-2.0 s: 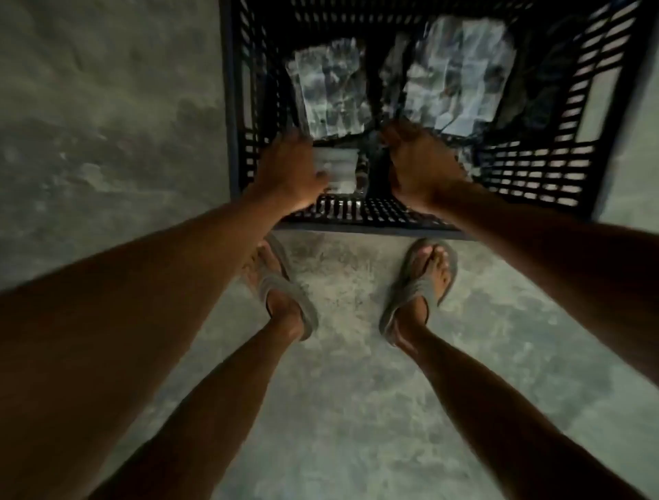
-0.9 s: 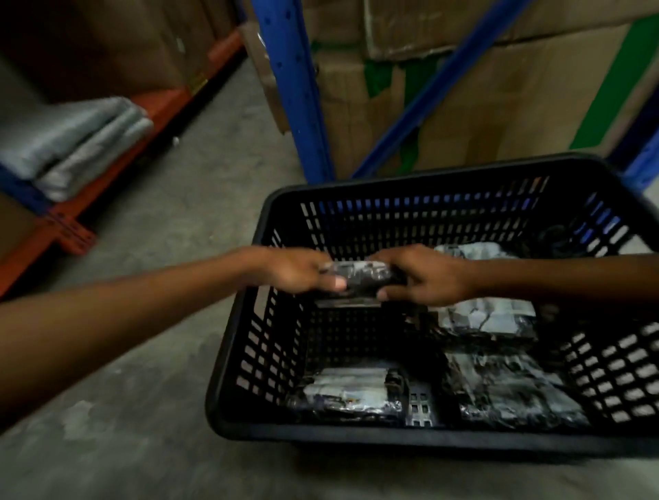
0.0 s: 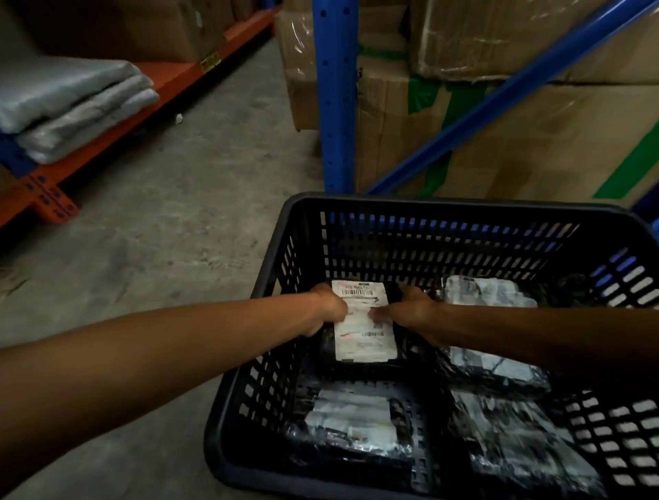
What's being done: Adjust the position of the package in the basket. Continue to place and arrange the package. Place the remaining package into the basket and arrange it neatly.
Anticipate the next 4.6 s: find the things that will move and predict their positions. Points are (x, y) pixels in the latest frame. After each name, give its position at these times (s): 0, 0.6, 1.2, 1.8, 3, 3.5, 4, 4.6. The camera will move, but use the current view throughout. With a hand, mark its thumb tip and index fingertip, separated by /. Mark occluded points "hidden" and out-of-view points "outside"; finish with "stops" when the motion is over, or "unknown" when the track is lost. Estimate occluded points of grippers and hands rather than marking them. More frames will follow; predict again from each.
black package with QR code label: (362, 325) (359, 329) (370, 367) stops
black package with barcode label: (352, 425) (352, 425) (359, 421) (401, 332) (364, 313) stops
large black package with handwritten label: (494, 325) (494, 325) (494, 325) (494, 325) (494, 325) (494, 325) (486, 325) (476, 311)
left hand: (338, 317)/(336, 300) (339, 322)/(340, 311) (318, 435)/(312, 418) (365, 242)/(387, 281) (341, 320)/(342, 304) (359, 307)/(348, 296) (455, 375)/(469, 308) (439, 226)/(444, 254)
right hand: (369, 320)/(372, 302) (382, 335)/(373, 309) (393, 441)/(364, 406) (456, 259)/(433, 304) (382, 305)/(391, 310) (392, 295)/(397, 300) (539, 390)/(520, 331) (620, 193)/(575, 198)

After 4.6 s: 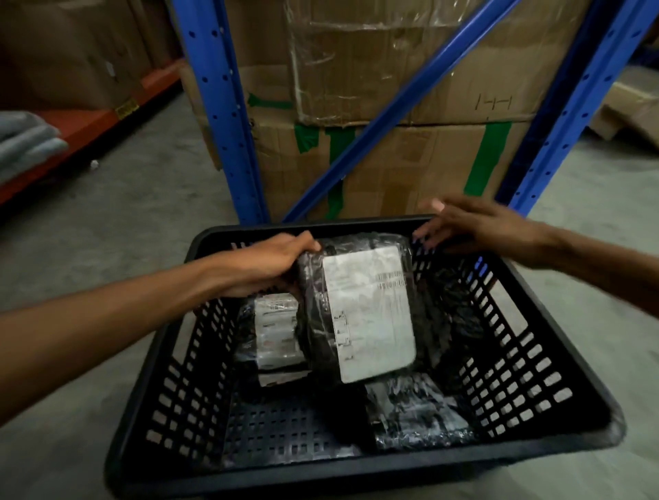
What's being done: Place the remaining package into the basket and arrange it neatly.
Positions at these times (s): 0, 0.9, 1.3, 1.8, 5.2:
large black package with handwritten label: (360, 309) (268, 315) stops
small black package with printed label: hidden (365, 350) (375, 336) (362, 333) (372, 338)
black package with worn label: (415, 412) (415, 412) (415, 412) (415, 412) (416, 388)
left hand: (320, 243)/(324, 266) (260, 306)/(238, 278) (348, 340)/(359, 303) (349, 379)/(349, 347) (362, 396)/(365, 366)
right hand: (430, 205)/(414, 212) (279, 300)/(311, 284) (380, 330)/(365, 305) (390, 351)/(378, 323) (482, 397)/(433, 383)

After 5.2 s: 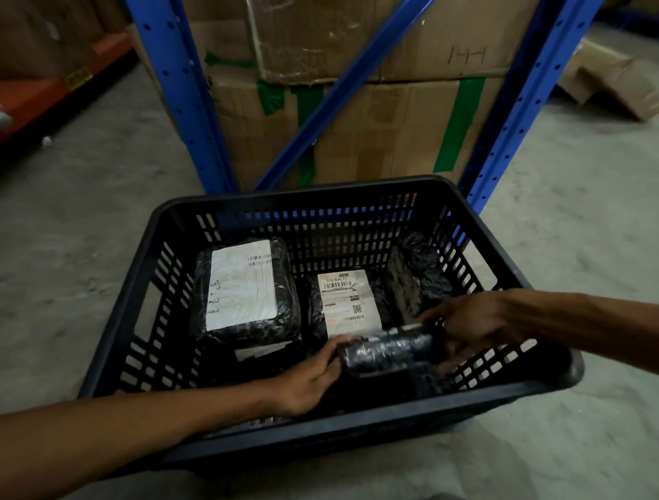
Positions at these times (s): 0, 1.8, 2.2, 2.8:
black package with worn label: (391, 349) (348, 289) (348, 289) hidden
dark wrapped package with wide label: (417, 276) (417, 274) (420, 281) (377, 265)
left hand: (339, 361)/(343, 333) (428, 335)/(418, 325) (439, 317)/(427, 329) (342, 261)/(330, 238)
right hand: (454, 353)/(408, 344) (432, 276)/(418, 267) (430, 282)/(419, 281) (396, 218)/(387, 230)

